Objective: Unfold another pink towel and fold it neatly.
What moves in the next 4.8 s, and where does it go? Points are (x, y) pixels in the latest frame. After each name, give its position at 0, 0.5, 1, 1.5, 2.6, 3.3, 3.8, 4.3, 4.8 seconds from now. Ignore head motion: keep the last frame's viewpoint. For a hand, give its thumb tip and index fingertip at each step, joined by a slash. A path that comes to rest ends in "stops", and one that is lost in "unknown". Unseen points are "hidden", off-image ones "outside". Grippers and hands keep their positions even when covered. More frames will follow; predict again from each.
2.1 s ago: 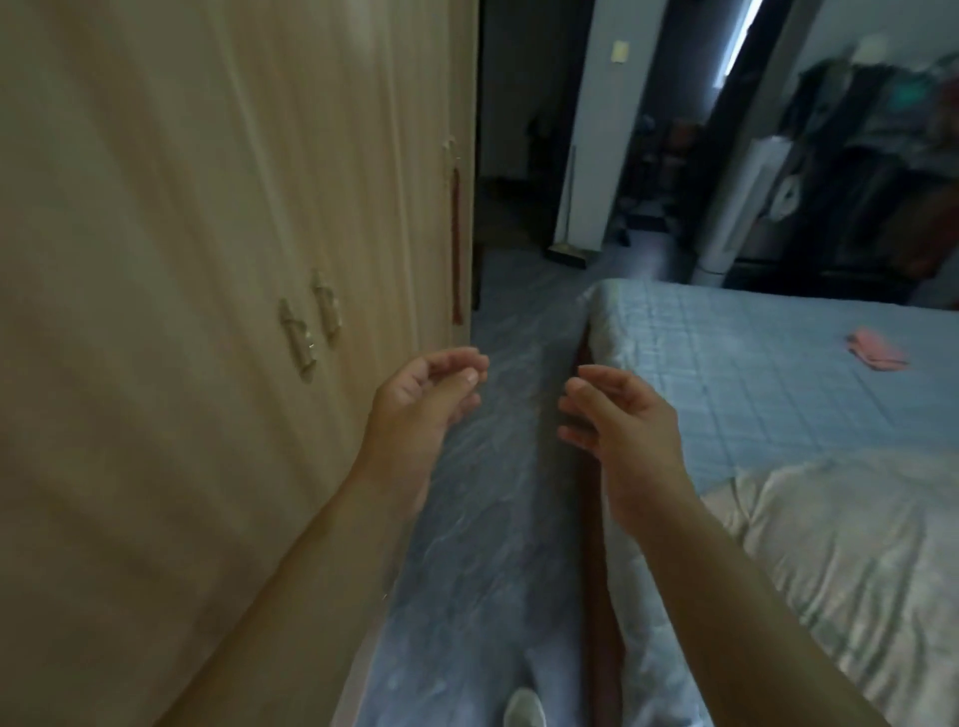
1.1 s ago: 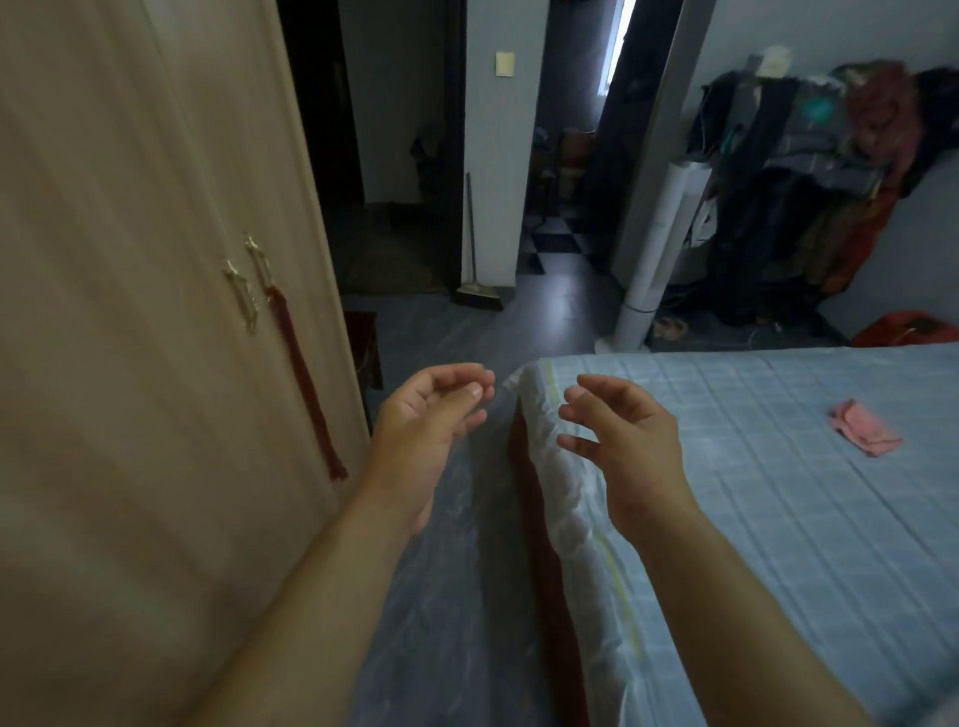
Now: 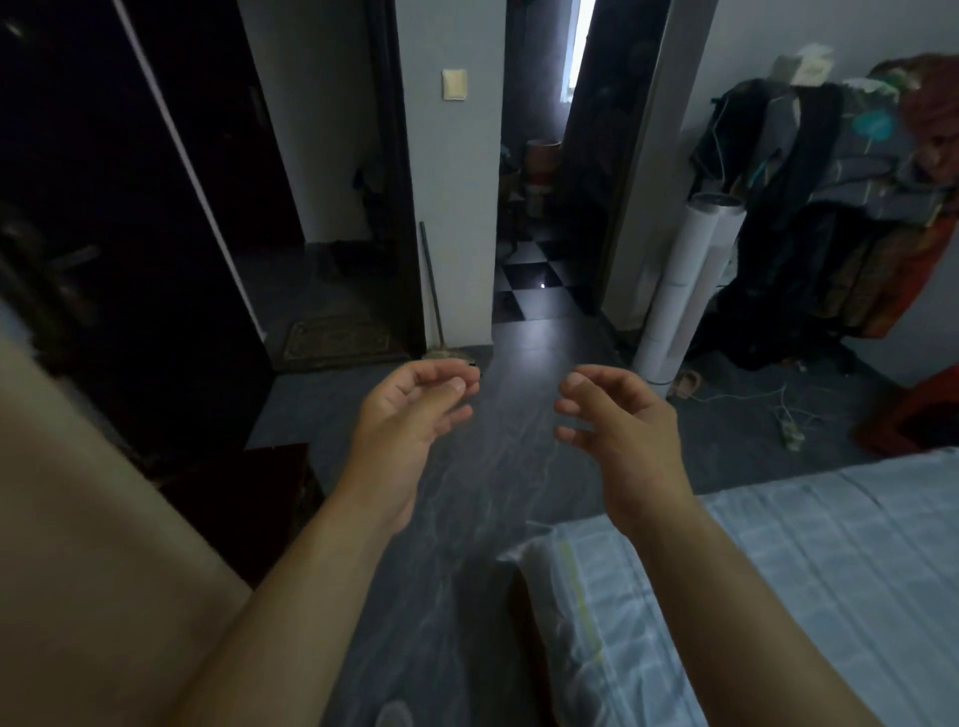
left hand: (455, 385)/(463, 369) (475, 250)/(482, 243) (566, 209)/(574, 205) (649, 197)/(655, 195) (953, 271)/(952, 275) outside outside outside outside
right hand: (572, 380)/(573, 375) (548, 258)/(548, 256) (616, 228)/(611, 229) (695, 211)/(686, 218) outside outside outside outside outside

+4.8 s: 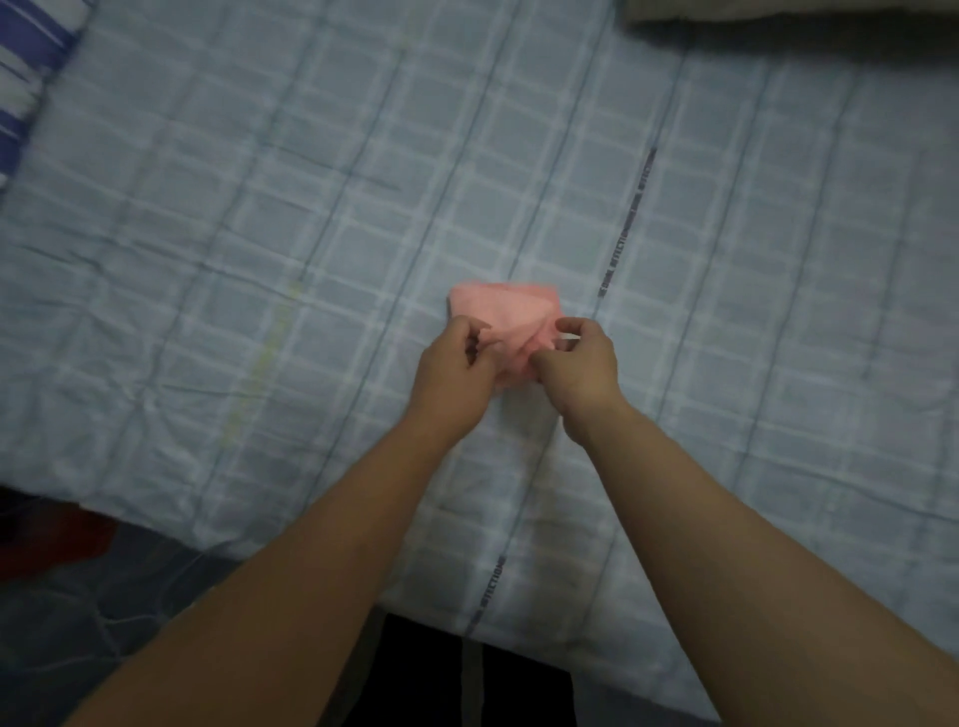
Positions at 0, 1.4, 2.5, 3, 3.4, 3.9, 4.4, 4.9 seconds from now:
pink towel with dark stains: (506, 324) hidden (723, 648) (661, 634) (623, 492) (582, 390) (579, 384) (574, 388)

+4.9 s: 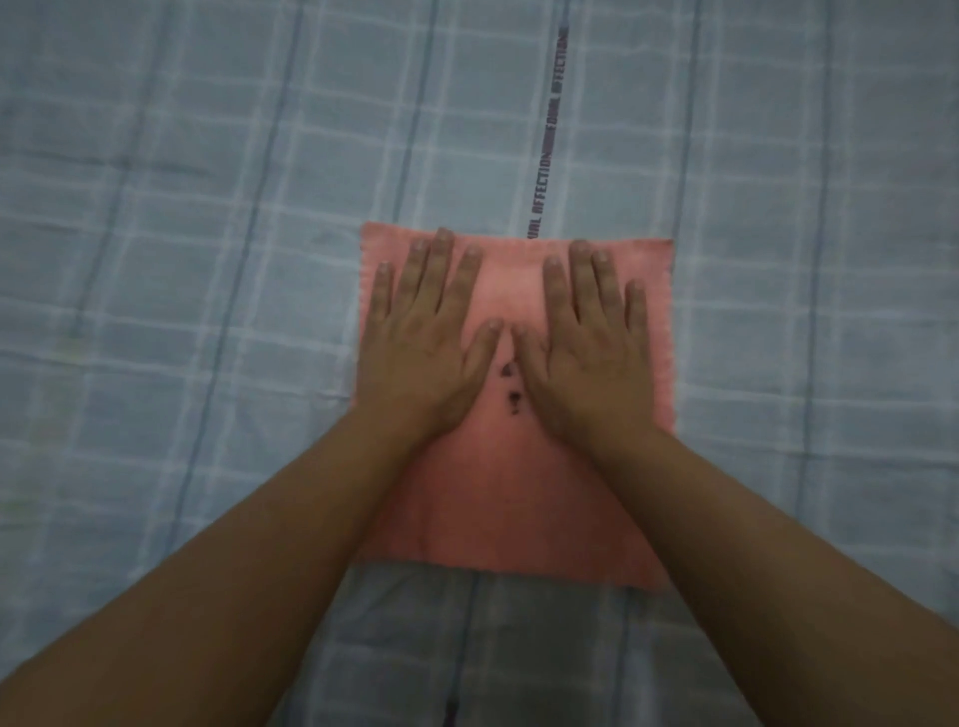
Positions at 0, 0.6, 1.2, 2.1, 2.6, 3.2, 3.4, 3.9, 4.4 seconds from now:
pink towel with dark stains: (512, 408) (512, 408) (512, 408) (512, 408) (512, 408) (512, 408) (514, 410) (514, 396) (514, 379)
left hand: (487, 324)/(465, 254) (467, 320)/(446, 252) (413, 399)/(395, 333) (404, 489)/(385, 420) (411, 524)/(402, 470) (388, 545)/(409, 508) (372, 523)/(396, 487) (372, 456)/(375, 435) (361, 394)/(360, 393)
right hand: (528, 327)/(562, 262) (541, 319)/(576, 256) (602, 391)/(655, 335) (595, 483)/(651, 420) (581, 510)/(622, 440) (639, 568)/(630, 506) (653, 543)/(644, 513) (670, 460)/(669, 467) (685, 427)/(675, 436)

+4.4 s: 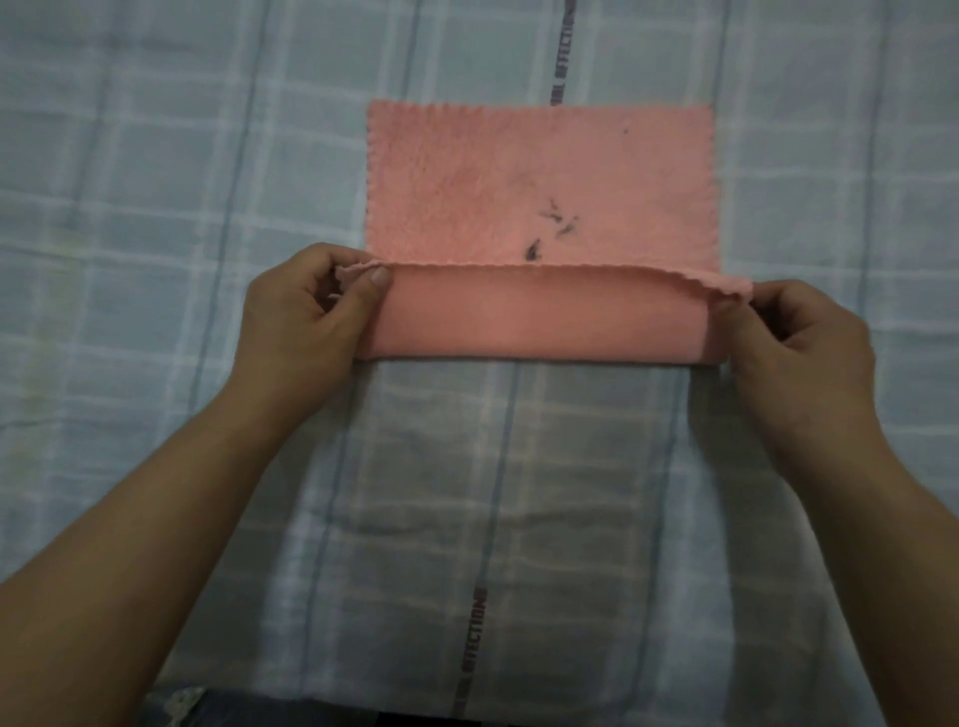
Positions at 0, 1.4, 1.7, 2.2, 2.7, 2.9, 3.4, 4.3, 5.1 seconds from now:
pink towel with dark stains: (541, 247) (543, 190) stops
left hand: (376, 271)/(375, 269) (390, 84)/(374, 106) (440, 112)/(449, 69) (487, 193)/(450, 112) (508, 154)/(480, 70) (508, 181)/(484, 108) (400, 179)/(357, 110) (383, 119)/(350, 87) (384, 92)/(379, 77)
right hand: (728, 294)/(716, 309) (722, 110)/(712, 142) (675, 87)/(686, 60) (584, 182)/(639, 113) (604, 144)/(642, 71) (548, 175)/(586, 106) (677, 154)/(730, 98) (564, 166)/(600, 134) (358, 225)/(392, 199)

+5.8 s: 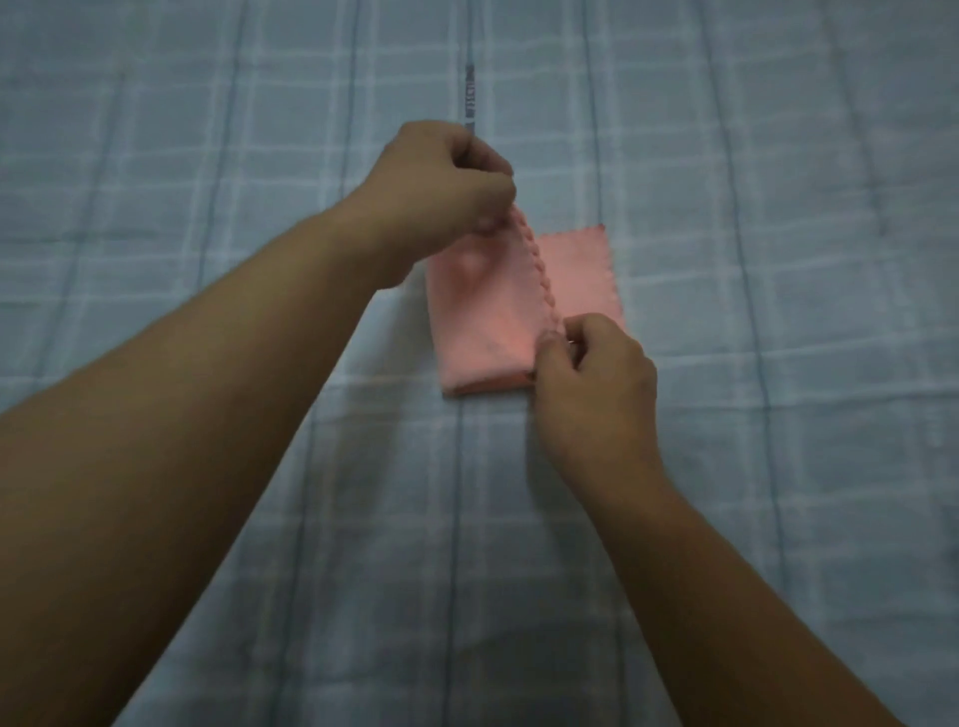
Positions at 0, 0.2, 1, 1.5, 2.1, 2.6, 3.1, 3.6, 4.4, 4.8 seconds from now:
pink towel with dark stains: (512, 304) (529, 309) (536, 309) (536, 309) (536, 309) (545, 288) (565, 281) (591, 302) (591, 301) (784, 253)
left hand: (495, 208)/(506, 190) (548, 223)/(555, 197) (542, 224)/(547, 195) (501, 280)/(493, 221) (502, 292)/(503, 238) (484, 235)/(440, 230) (538, 209)/(548, 207) (600, 253)/(563, 221) (619, 236)/(574, 221) unknown
right hand: (555, 325)/(546, 339) (606, 328)/(602, 341) (621, 276)/(633, 233) (574, 275)/(604, 227) (556, 297)/(585, 240) (458, 354)/(507, 344) (569, 322)/(574, 333) (646, 329)/(654, 332) (685, 314)/(692, 317) unknown

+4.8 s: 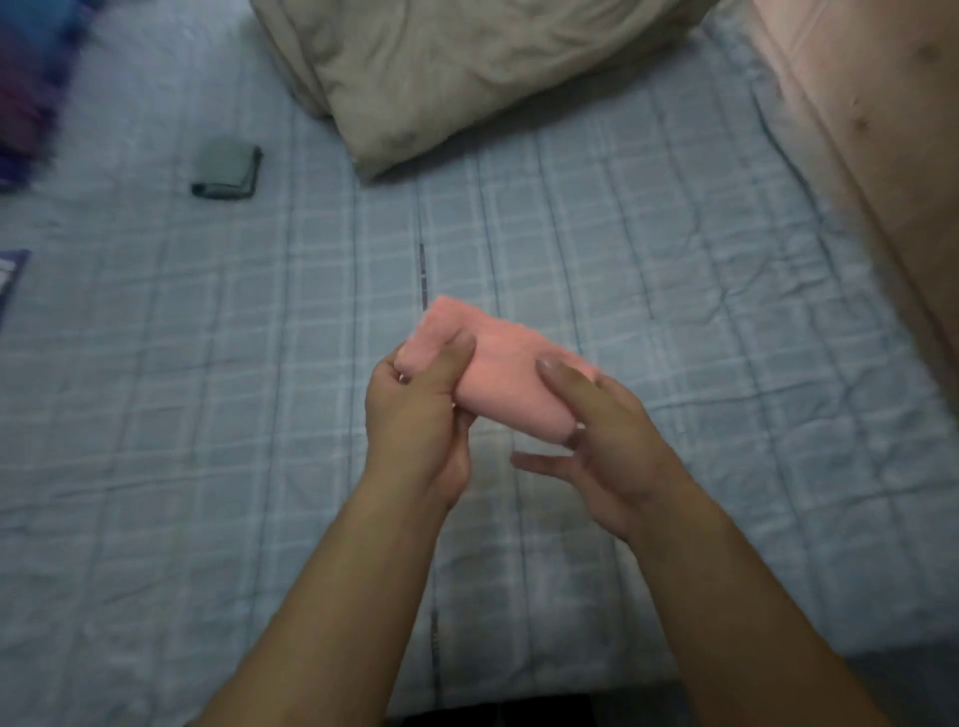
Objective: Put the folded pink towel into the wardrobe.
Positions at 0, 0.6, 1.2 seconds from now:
pink towel with dark stains: (499, 370) (617, 433) hidden
left hand: (472, 345)/(463, 336) (487, 550)/(411, 413) unknown
right hand: (535, 363)/(536, 368) (853, 560)/(892, 445) unknown

